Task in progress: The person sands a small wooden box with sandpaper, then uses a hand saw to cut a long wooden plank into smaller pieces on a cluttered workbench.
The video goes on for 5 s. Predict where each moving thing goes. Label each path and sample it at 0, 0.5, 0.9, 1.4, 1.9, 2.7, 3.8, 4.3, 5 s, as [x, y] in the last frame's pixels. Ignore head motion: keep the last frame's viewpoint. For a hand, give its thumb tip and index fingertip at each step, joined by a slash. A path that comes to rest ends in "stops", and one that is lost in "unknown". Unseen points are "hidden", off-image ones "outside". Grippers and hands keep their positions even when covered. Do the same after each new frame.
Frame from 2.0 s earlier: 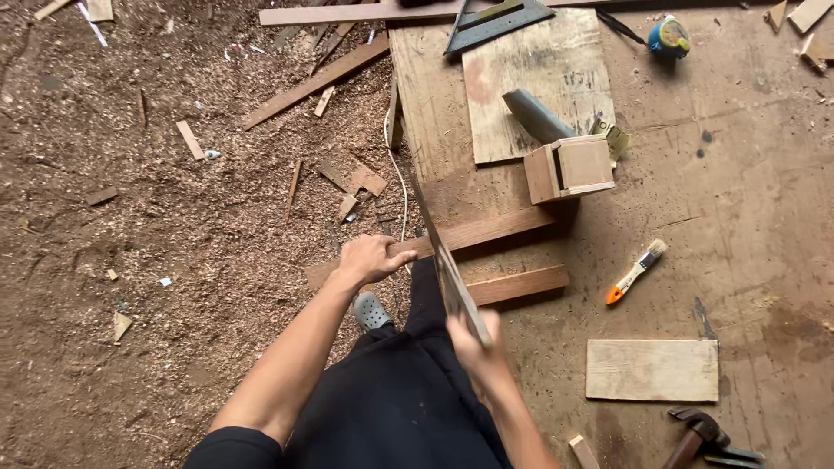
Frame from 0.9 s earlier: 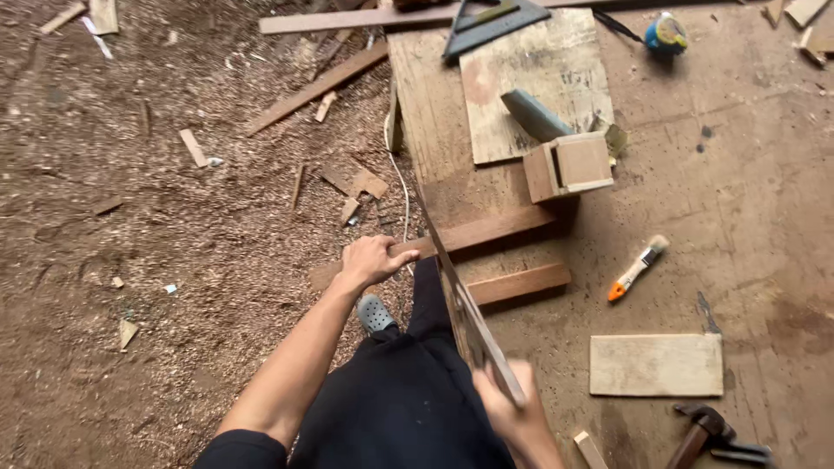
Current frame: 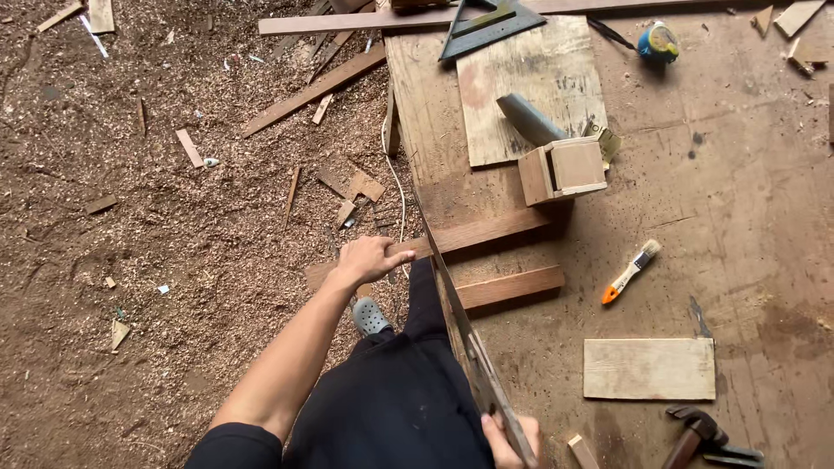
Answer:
hand saw with wooden handle: [470, 345] [451, 293] [450, 313] [465, 316] [449, 278] [432, 238] [435, 269] [457, 324] [451, 311]
right hand: [487, 418]/[498, 437] [459, 347]/[473, 369] [449, 353]/[461, 376] [482, 386]/[489, 402] [464, 344]/[466, 360] [443, 295]/[446, 313] [444, 326]/[454, 344] [472, 399]/[481, 416] [464, 384]/[478, 404]

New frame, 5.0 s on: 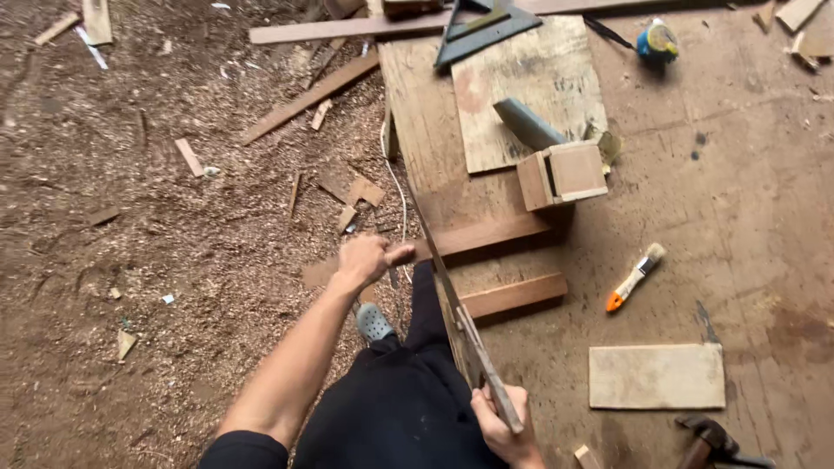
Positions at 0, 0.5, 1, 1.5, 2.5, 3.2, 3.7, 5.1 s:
hand saw with wooden handle: [463, 319] [450, 286] [435, 249] [454, 301] [459, 339] [467, 331] [474, 343] [454, 319]
right hand: [477, 392]/[491, 413] [464, 356]/[469, 376] [443, 303]/[451, 324] [474, 372]/[479, 390] [467, 409]/[484, 425] [483, 408]/[496, 427] [493, 428]/[506, 444] [473, 410]/[471, 403]

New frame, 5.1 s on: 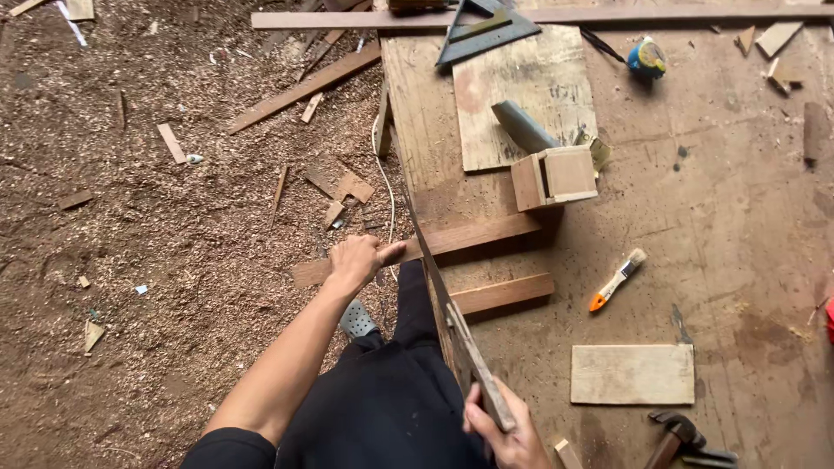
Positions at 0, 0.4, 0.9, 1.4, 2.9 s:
hand saw with wooden handle: [452, 317] [451, 296] [463, 317] [427, 246] [429, 243]
right hand: [470, 407]/[467, 400] [472, 364]/[460, 368] [489, 386]/[490, 410] [432, 286]/[432, 302] [441, 279]/[440, 300]

